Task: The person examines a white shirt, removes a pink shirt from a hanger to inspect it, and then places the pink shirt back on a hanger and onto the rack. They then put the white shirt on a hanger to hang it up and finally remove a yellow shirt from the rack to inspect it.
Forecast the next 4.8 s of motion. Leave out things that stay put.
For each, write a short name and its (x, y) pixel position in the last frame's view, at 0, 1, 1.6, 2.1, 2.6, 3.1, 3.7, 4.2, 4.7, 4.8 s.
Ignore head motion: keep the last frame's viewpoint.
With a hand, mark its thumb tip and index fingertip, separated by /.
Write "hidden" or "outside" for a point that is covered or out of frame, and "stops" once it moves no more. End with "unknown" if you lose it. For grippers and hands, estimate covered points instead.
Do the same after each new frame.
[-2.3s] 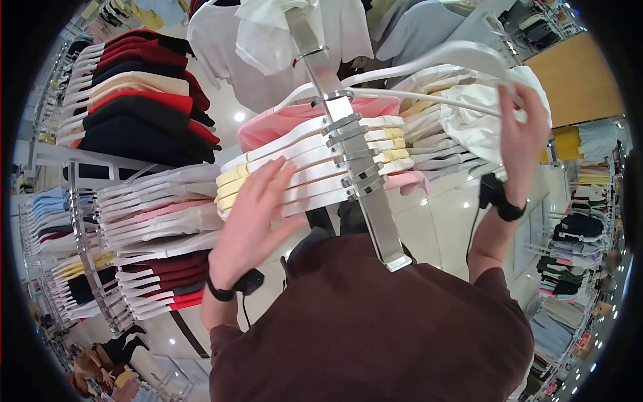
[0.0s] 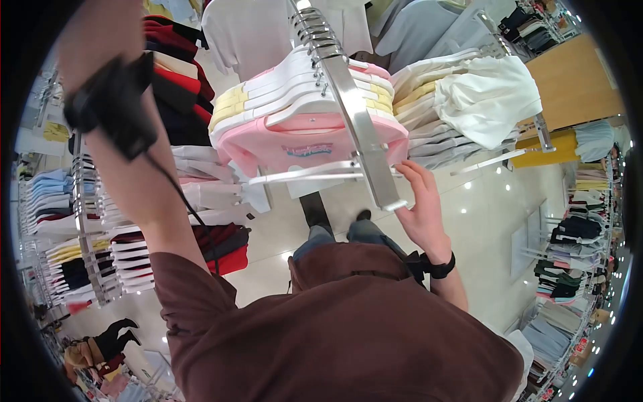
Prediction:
white printed T-shirt: hidden (445, 317) (429, 324) (427, 320) (419, 324) (418, 311) (409, 340) (411, 361) (405, 358) (405, 348)
white plastic hanger: (327, 171) (432, 311) stops
right hand: (396, 195)/(405, 169) (429, 326)/(430, 298) (453, 306)/(448, 302) (450, 308)/(446, 300) (440, 319)/(444, 310) (450, 299)/(450, 295) (411, 306)/(404, 294) (397, 308)/(390, 299) (423, 305)/(426, 303) (435, 300)/(439, 298)

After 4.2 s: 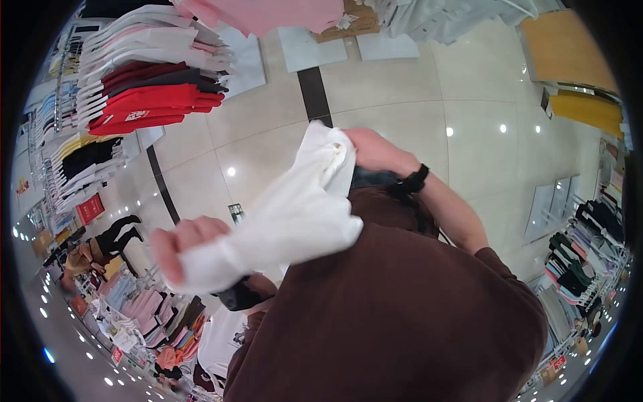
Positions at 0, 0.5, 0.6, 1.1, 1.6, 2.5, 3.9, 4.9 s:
white printed T-shirt: (291, 216) (275, 199) (286, 184) (290, 181) (265, 220) (286, 187) (393, 120) (378, 138)
left hand: (178, 285)/(180, 279) (152, 238)/(146, 230) (152, 236)/(146, 218) (167, 223)/(168, 195) (149, 236)/(130, 248) (148, 266)/(140, 202) (383, 196)/(385, 180) (378, 194)/(391, 192)
right hand: (337, 156)/(333, 143) (374, 156)/(380, 156) (395, 154)/(402, 153) (403, 206)/(386, 206) (339, 161)/(333, 132) (396, 154)/(412, 152) (421, 113)/(383, 111) (390, 129)/(368, 132)

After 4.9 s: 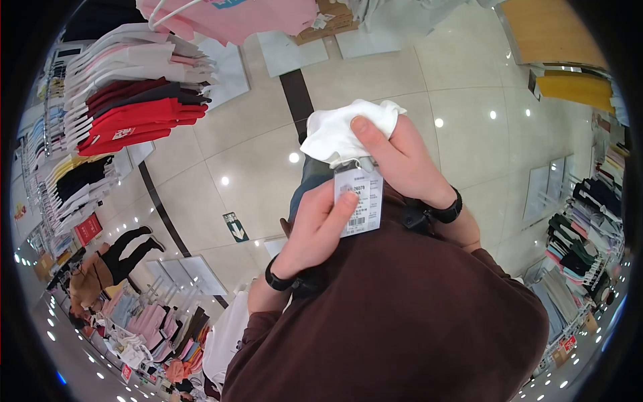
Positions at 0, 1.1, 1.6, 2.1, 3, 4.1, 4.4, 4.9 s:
white printed T-shirt: (344, 133) (345, 127) (341, 119) (345, 104) (309, 132) (380, 77) (382, 137) (416, 129)
left hand: (350, 191)/(366, 187) (333, 174)/(348, 177) (333, 158)/(339, 172) (324, 141)/(343, 155) (243, 117)/(280, 90) (311, 174)/(302, 157) (332, 148)/(327, 103) (338, 164)/(321, 155)
right hand: (352, 122)/(332, 128) (358, 112)/(331, 122) (361, 97)/(331, 109) (363, 83)/(334, 95) (337, 160)/(325, 159) (407, 112)/(388, 78) (415, 131)/(385, 106) (502, 138)/(444, 83)

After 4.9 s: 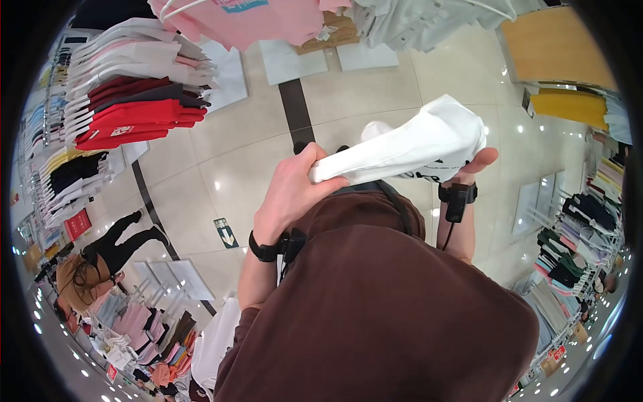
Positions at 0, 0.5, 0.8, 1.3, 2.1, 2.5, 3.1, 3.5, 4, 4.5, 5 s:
white printed T-shirt: (417, 149) (422, 140) (411, 147) (403, 139) (307, 124) (196, 97) (166, 101) (169, 79) (161, 81) (194, 85) (156, 80)
white plastic hanger: (183, 8) (183, 8) (183, 8) (183, 8) (183, 8) outside outside (197, 41) (154, 63) (151, 53) (183, 53)
left hand: (342, 179)/(325, 169) (337, 178)/(335, 174) (351, 180)/(356, 167) (350, 180)/(355, 177) (207, 134)/(211, 125) (208, 108)/(209, 101) (148, 101)/(156, 90) (143, 89)/(155, 73) (158, 77)/(169, 67) (165, 89)/(181, 73) (117, 101)/(136, 85)
right hand: (496, 160)/(445, 105) (489, 162)/(443, 111) (456, 176)/(422, 120) (460, 163)/(415, 119) (357, 128)/(352, 112) outside outside (253, 13)/(265, 24) outside/(228, 13) outside/(202, 20) (246, 5)/(242, 29)

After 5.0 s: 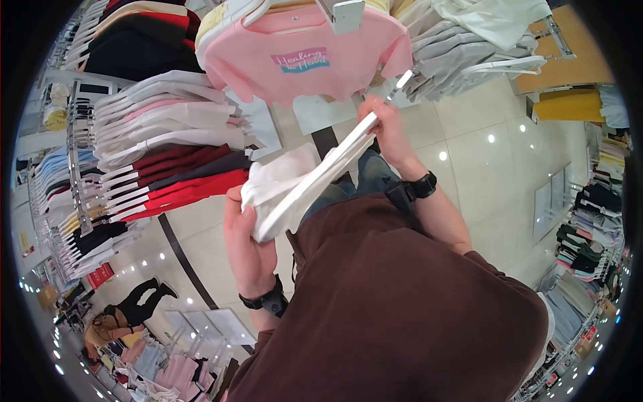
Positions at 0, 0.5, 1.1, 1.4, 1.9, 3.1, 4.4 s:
white printed T-shirt: (286, 181) (316, 162) (328, 150) (331, 147) (311, 152) (348, 122) (307, 95)
white plastic hanger: (337, 161) (342, 143) (342, 129) (335, 124) (291, 115) (350, 90) (328, 75)
left hand: (247, 210)/(255, 184) (266, 167)/(262, 165) (280, 162)/(268, 150) (265, 172)/(254, 172) (217, 180)/(212, 187) (282, 146)/(268, 144) (258, 99)/(251, 89)
right hand: (372, 99)/(362, 122) (357, 128)/(363, 131) (349, 114)/(355, 113) (367, 125)/(365, 104) (385, 125)/(384, 121) (418, 98)/(416, 92) (404, 42)/(393, 31)

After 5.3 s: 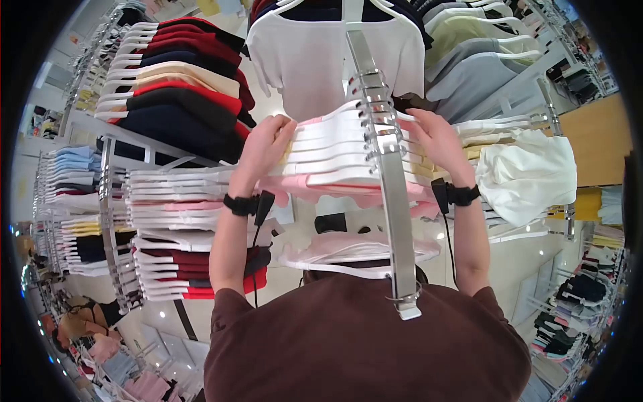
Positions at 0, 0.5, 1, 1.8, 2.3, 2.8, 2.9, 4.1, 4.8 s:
pink printed T-shirt on hanger: (347, 188) (347, 188) (347, 188) (347, 188) (351, 207) (356, 219) (353, 217) (331, 219) (351, 198)
white T-shirt on hanger: (342, 169) (342, 169) (342, 169) (342, 169) (342, 169) (342, 169) (341, 185) (400, 203) (453, 251)
bunch of yellow and white shirts on hangers: (342, 144) (347, 152) (350, 161) (344, 162) (344, 154) (343, 149) stops
left hand: (291, 126)/(289, 126) (312, 141)/(310, 133) (328, 151)/(315, 153) (282, 147)/(281, 151) (276, 163)/(271, 156) (307, 232)/(308, 211) (310, 230)/(315, 211) (286, 217)/(298, 208) (296, 200)/(306, 186)
right hand: (418, 123)/(416, 111) (402, 111)/(399, 105) (392, 115)/(387, 105) (401, 190)/(403, 175) (401, 210)/(396, 195) (402, 220)/(389, 201) (409, 205)/(398, 188) (436, 228)/(441, 225) (463, 265)/(469, 269)

